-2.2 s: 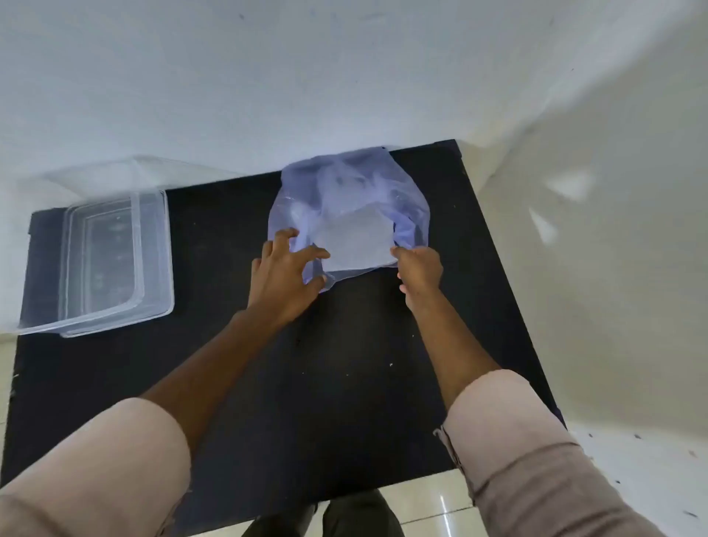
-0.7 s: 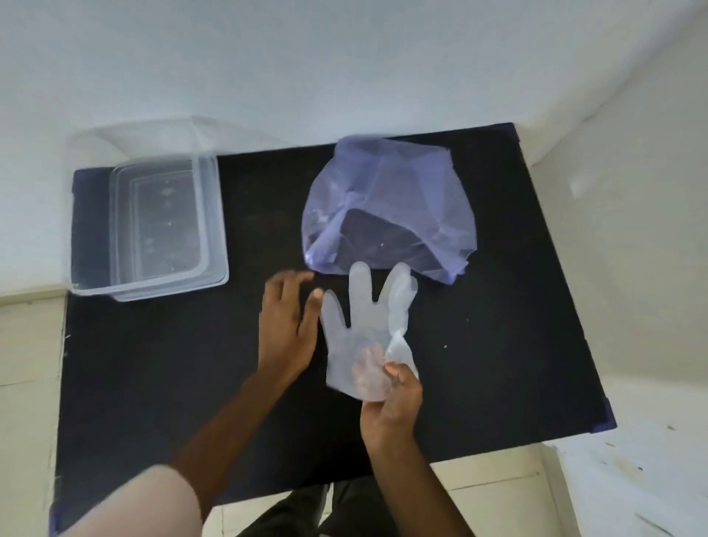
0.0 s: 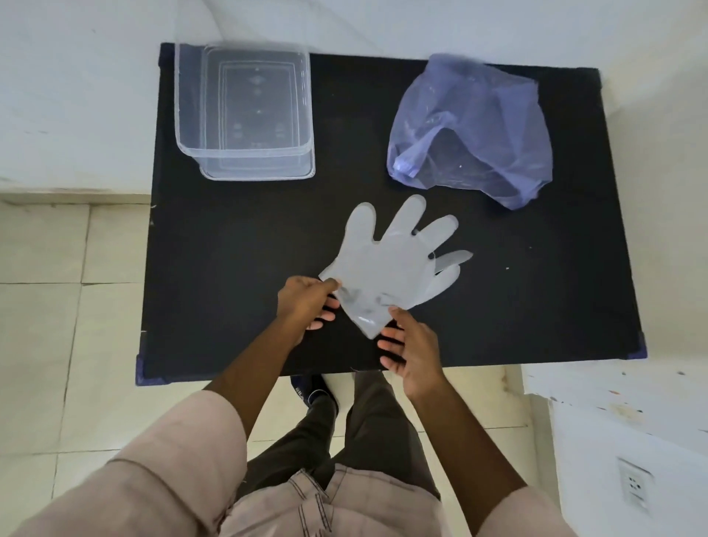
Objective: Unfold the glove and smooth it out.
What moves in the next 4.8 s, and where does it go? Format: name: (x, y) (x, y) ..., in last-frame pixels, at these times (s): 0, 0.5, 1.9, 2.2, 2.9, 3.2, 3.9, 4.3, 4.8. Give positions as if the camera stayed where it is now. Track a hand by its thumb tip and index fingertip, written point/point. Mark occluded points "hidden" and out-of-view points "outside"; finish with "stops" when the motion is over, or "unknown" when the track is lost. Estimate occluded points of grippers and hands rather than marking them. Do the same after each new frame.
transparent plastic glove: (383, 269) (393, 268) (376, 256) (376, 255) (397, 257) (416, 249) (425, 242) (431, 260) (418, 197)
transparent plastic glove: hidden hidden hidden (335, 297) (354, 261) (362, 259) (379, 253) (377, 259) (377, 259)
left hand: (339, 279)/(335, 290) (350, 302)/(349, 277) (341, 249)/(333, 268) (330, 248)/(330, 263) (312, 263)/(308, 265) (293, 265)/(296, 258) (366, 299)/(364, 272) (404, 222)/(404, 172) (390, 137)/(378, 152)
right hand: (390, 308)/(389, 321) (401, 293)/(419, 275) (332, 276)/(337, 279) (340, 270)/(338, 275) (398, 237)/(401, 241) (426, 222)/(428, 226) (419, 221)/(418, 225) (417, 200)/(412, 210) (451, 173)/(448, 178)

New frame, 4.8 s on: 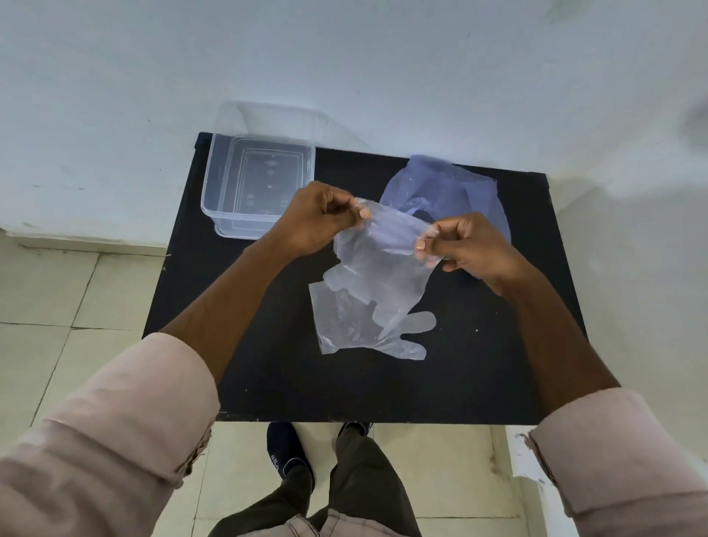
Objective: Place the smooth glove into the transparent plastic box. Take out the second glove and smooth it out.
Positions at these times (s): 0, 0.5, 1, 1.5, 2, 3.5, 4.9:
transparent plastic glove: (387, 258) (372, 183) (253, 48) (250, 91) (266, 171) (262, 191) (262, 191)
left hand: (368, 213)/(360, 223) (324, 116)/(333, 121) outside (238, 131)/(242, 138) (249, 208)/(254, 208) (334, 268)/(343, 262) (331, 291)/(328, 279)
right hand: (415, 243)/(414, 247) (395, 125)/(392, 129) outside (266, 128)/(269, 136) (279, 204)/(275, 200) (362, 286)/(358, 283) (311, 349)/(338, 333)

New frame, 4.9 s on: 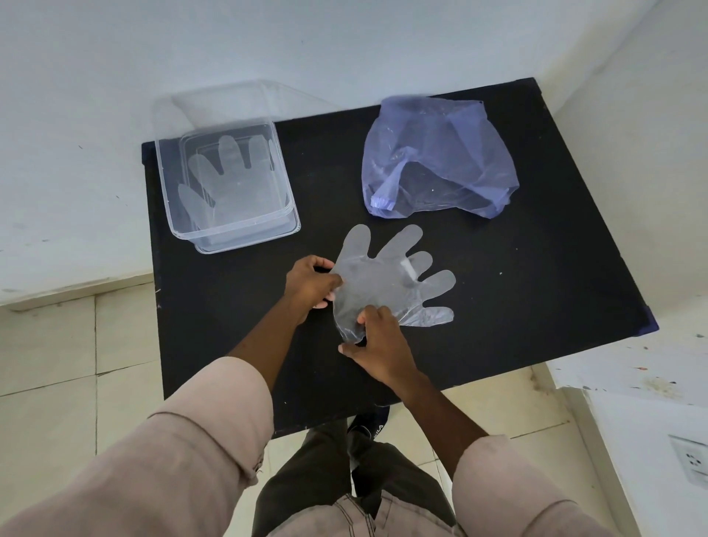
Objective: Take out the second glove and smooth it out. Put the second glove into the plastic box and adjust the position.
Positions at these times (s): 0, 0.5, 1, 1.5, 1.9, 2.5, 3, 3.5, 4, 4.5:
transparent plastic glove: (384, 285) (386, 265) (399, 235) (377, 194) (279, 91) outside (205, 110) (240, 182) (240, 188) (244, 188)
left hand: (340, 280)/(333, 267) (349, 242)/(345, 238) (362, 234)/(364, 162) (300, 153)/(302, 150) (196, 96)/(196, 67) outside (172, 134)/(175, 144) (222, 213)/(222, 208) (167, 154)/(177, 144) (171, 147)/(175, 137)
right hand: (338, 345)/(360, 319) (370, 288)/(376, 291) (403, 242)/(408, 244) (367, 175)/(382, 188) (262, 92)/(267, 100) outside (224, 126)/(228, 131) (255, 207)/(253, 200) (225, 191)/(222, 191) (234, 209)/(241, 214)

